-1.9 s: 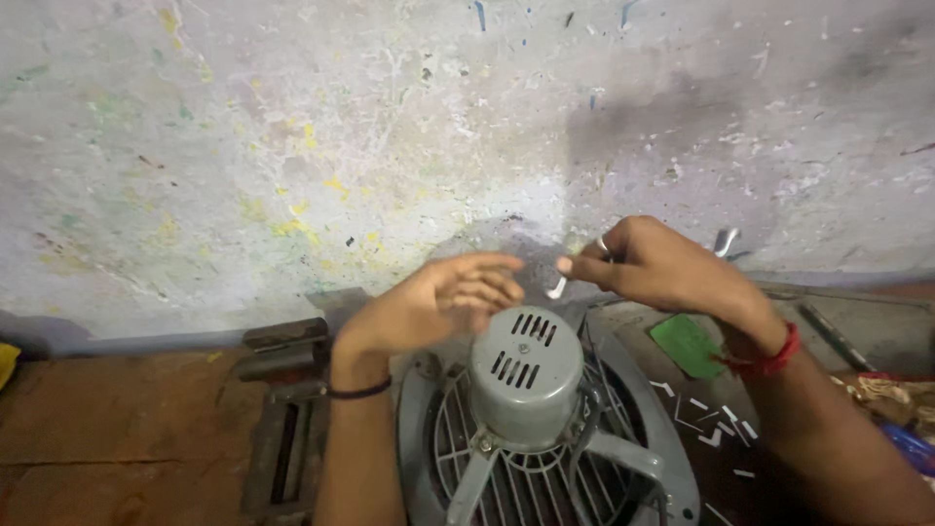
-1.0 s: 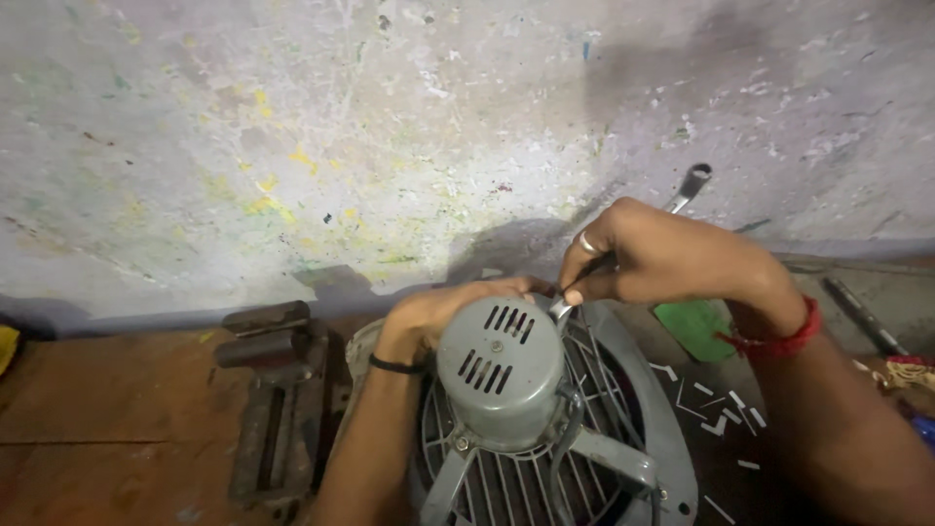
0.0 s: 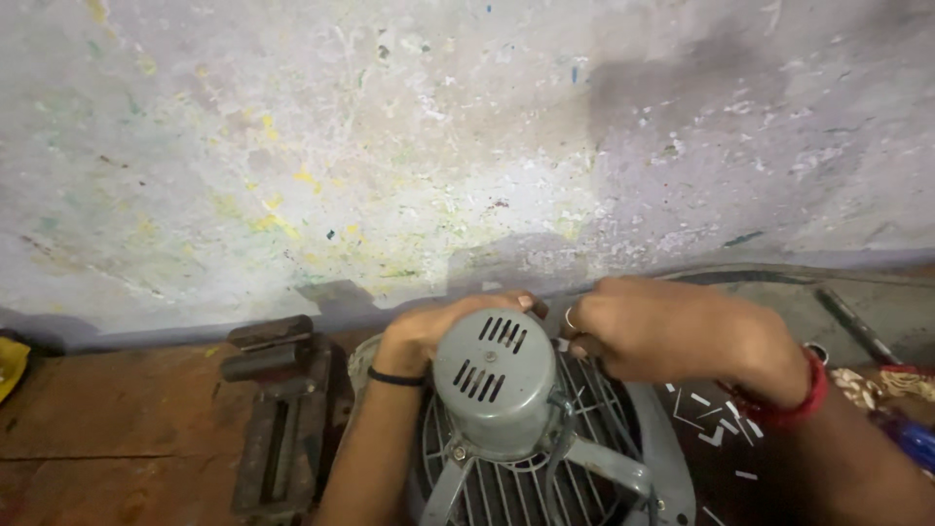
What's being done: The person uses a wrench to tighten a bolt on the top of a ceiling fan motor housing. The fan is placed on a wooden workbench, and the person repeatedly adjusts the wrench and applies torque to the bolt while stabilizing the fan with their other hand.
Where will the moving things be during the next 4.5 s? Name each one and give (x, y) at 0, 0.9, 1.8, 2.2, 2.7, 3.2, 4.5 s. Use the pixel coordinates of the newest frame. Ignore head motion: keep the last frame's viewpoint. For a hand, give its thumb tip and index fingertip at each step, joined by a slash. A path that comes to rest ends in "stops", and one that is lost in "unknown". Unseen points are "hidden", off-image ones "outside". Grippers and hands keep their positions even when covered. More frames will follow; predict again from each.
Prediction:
silver ring wrench: (687, 348) (619, 274) (578, 265) (601, 288) (611, 291) (622, 383) (603, 286)
left hand: (478, 350)/(521, 313) (505, 301)/(529, 321) (508, 287)/(527, 308) (506, 283)/(526, 306) (508, 282)/(529, 303) (508, 283)/(529, 303) (511, 296)/(530, 307)
right hand: (586, 354)/(581, 350) (571, 324)/(551, 320) (544, 330)/(534, 330) (536, 327)/(541, 328) (539, 344)/(537, 338) (549, 352)/(560, 373) (549, 345)/(559, 339)

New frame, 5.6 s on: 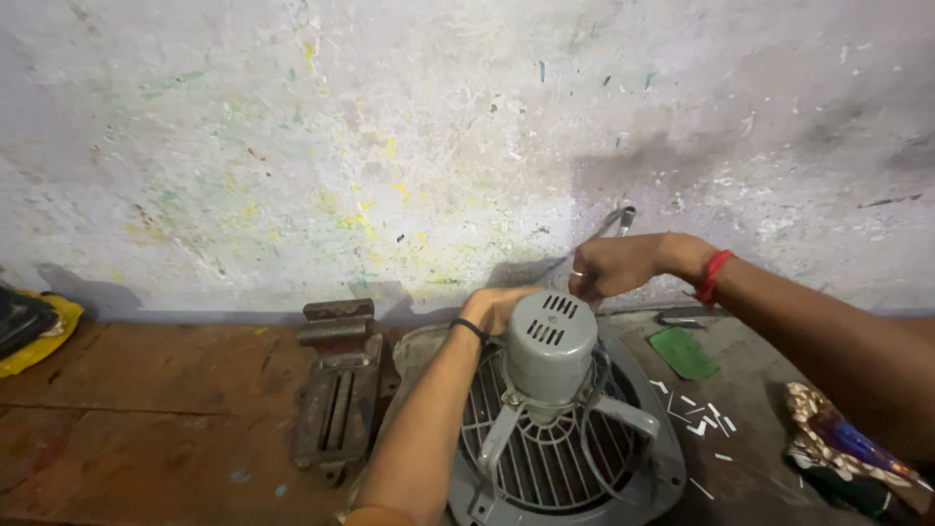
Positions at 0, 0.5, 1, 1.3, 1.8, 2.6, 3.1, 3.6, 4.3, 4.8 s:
silver ring wrench: (605, 263) (651, 317) (657, 337) (666, 314) (625, 280) (700, 332) (712, 316) (694, 357) (708, 348) (677, 347)
left hand: (545, 291)/(555, 309) (545, 295)/(555, 315) (543, 288)/(555, 307) (544, 287)/(558, 305) (548, 288)/(561, 302) (542, 283)/(551, 296) (535, 283)/(546, 302) (558, 293)/(571, 301) (561, 297)/(573, 305) (552, 287)/(571, 293)
right hand: (589, 308)/(585, 307) (604, 310)/(592, 319) (616, 323)/(610, 333) (605, 307)/(594, 312) (603, 311)/(590, 313) (598, 306)/(609, 323) (623, 278)/(631, 296) (599, 322)/(616, 334) (590, 334)/(587, 336) (588, 332)/(584, 323)

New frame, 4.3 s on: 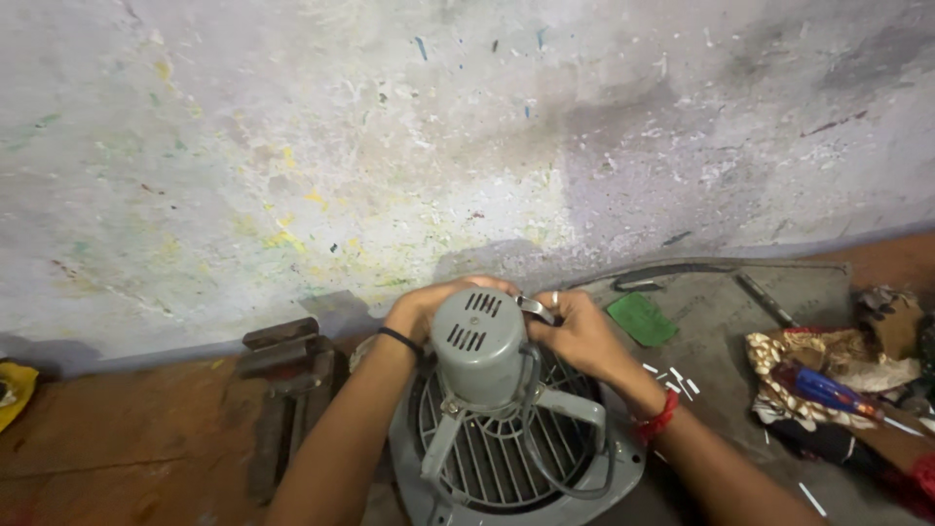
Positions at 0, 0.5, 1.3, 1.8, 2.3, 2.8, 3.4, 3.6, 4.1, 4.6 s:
silver ring wrench: (590, 359) (570, 366) (634, 328) (600, 362) stops
dark metal tubular socket spanner: (767, 301) (767, 301) (767, 301) (781, 296) (731, 237) (514, 241) stops
left hand: (501, 290)/(516, 295) (486, 282)/(509, 285) (498, 282)/(515, 289) (503, 285)/(523, 292) (504, 287)/(521, 299) (504, 271)/(521, 297) (488, 282)/(513, 290) (493, 290)/(516, 297) (494, 286)/(517, 294) (499, 306)/(517, 307)
right hand: (526, 329)/(524, 331) (523, 327)/(520, 317) (609, 281)/(608, 308) (746, 298)/(764, 292) (722, 238)/(736, 237) (524, 209)/(527, 186) (510, 248)/(506, 237) stops

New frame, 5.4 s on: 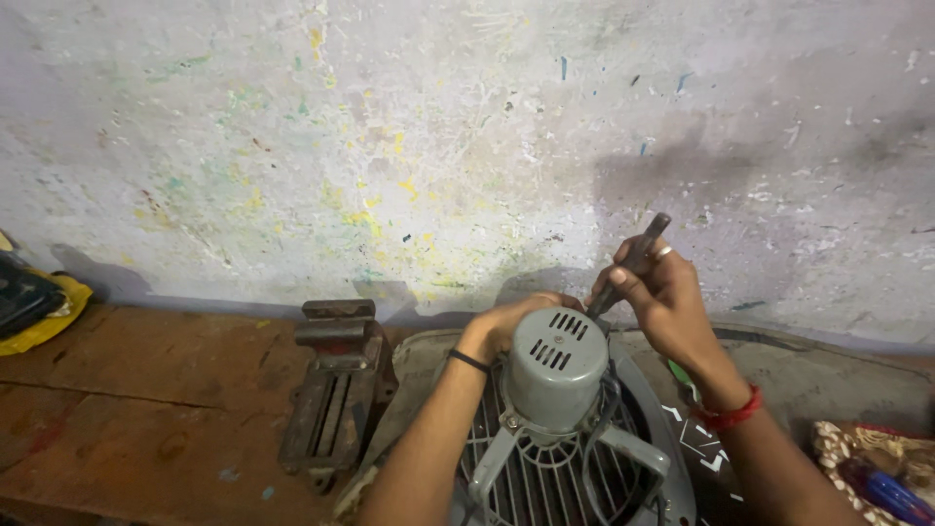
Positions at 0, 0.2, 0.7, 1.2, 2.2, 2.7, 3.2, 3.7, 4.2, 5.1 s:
left hand: (570, 322)/(587, 326) (570, 318)/(590, 323) (573, 314)/(590, 328) (565, 303)/(587, 320) (568, 310)/(585, 326) (569, 314)/(586, 328) (576, 311)/(591, 322) (568, 308)/(588, 317) (572, 330)/(586, 334) (572, 324)/(588, 334)

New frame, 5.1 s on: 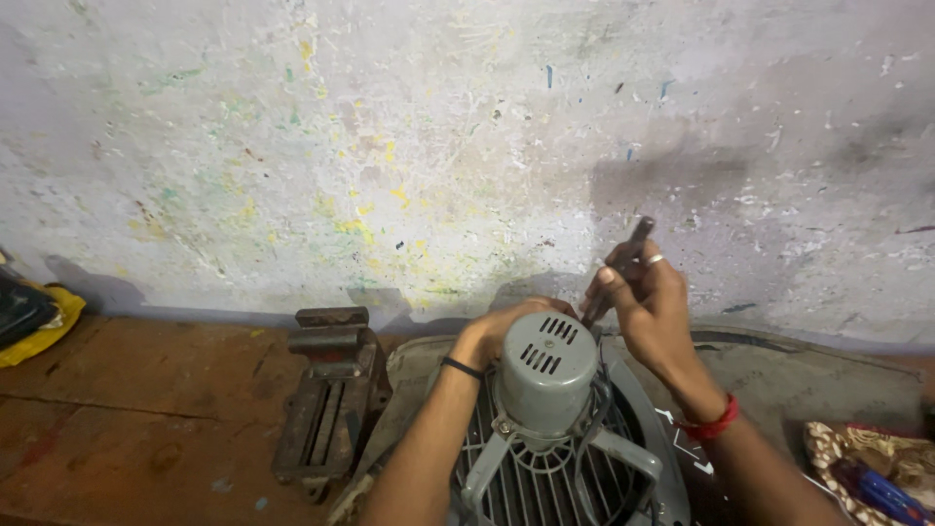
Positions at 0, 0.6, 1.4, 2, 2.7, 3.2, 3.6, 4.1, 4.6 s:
dark metal tubular socket spanner: (618, 270) (615, 272) (616, 274) (611, 276) (628, 272) (618, 279) (614, 278) (612, 275) (681, 273)
left hand: (563, 328)/(579, 337) (563, 318)/(579, 332) (561, 315)/(578, 331) (558, 309)/(588, 326) (561, 318)/(579, 331) (560, 316)/(581, 327) (564, 314)/(586, 324) (560, 317)/(582, 328) (553, 312)/(573, 324)
right hand: (603, 273)/(604, 270) (601, 274)/(601, 270) (601, 276)/(602, 270) (605, 276)/(604, 271) (611, 268)/(616, 259) (596, 287)/(599, 275) (597, 285)/(599, 272) (601, 278)/(601, 272) (668, 262)/(664, 256)

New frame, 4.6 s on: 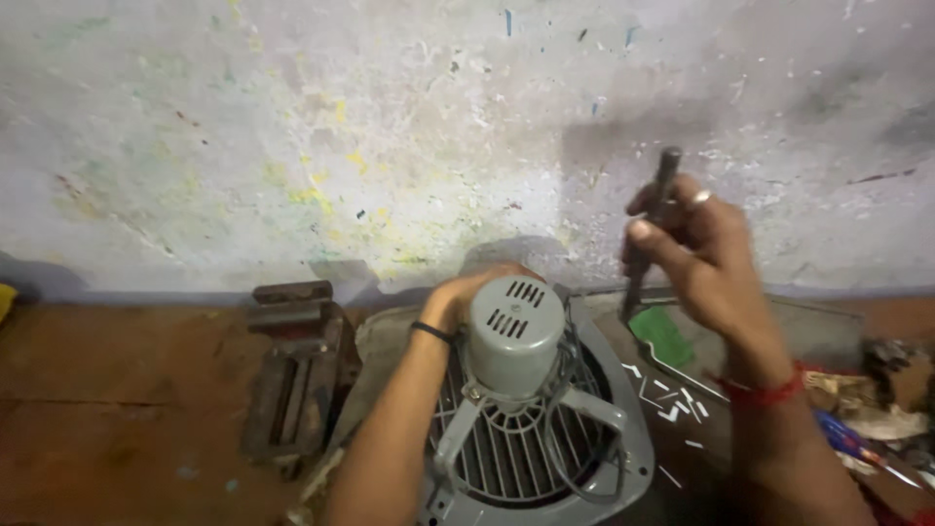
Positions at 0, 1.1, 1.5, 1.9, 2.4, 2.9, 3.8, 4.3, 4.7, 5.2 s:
silver ring wrench: (701, 384) (712, 404) (673, 304) (623, 271) (664, 313) (654, 290) (618, 271) (670, 357) (600, 267) (644, 398)
dark metal tubular socket spanner: (649, 234) (715, 475) stops
right hand: (635, 226)/(631, 220) (680, 371)/(668, 362) (606, 315)/(598, 310) (569, 305)/(564, 298) (574, 324)/(572, 319) (613, 296)/(566, 298) (567, 303)/(571, 302) (584, 321)/(572, 325) (562, 300)/(555, 296) (561, 329)/(559, 327)

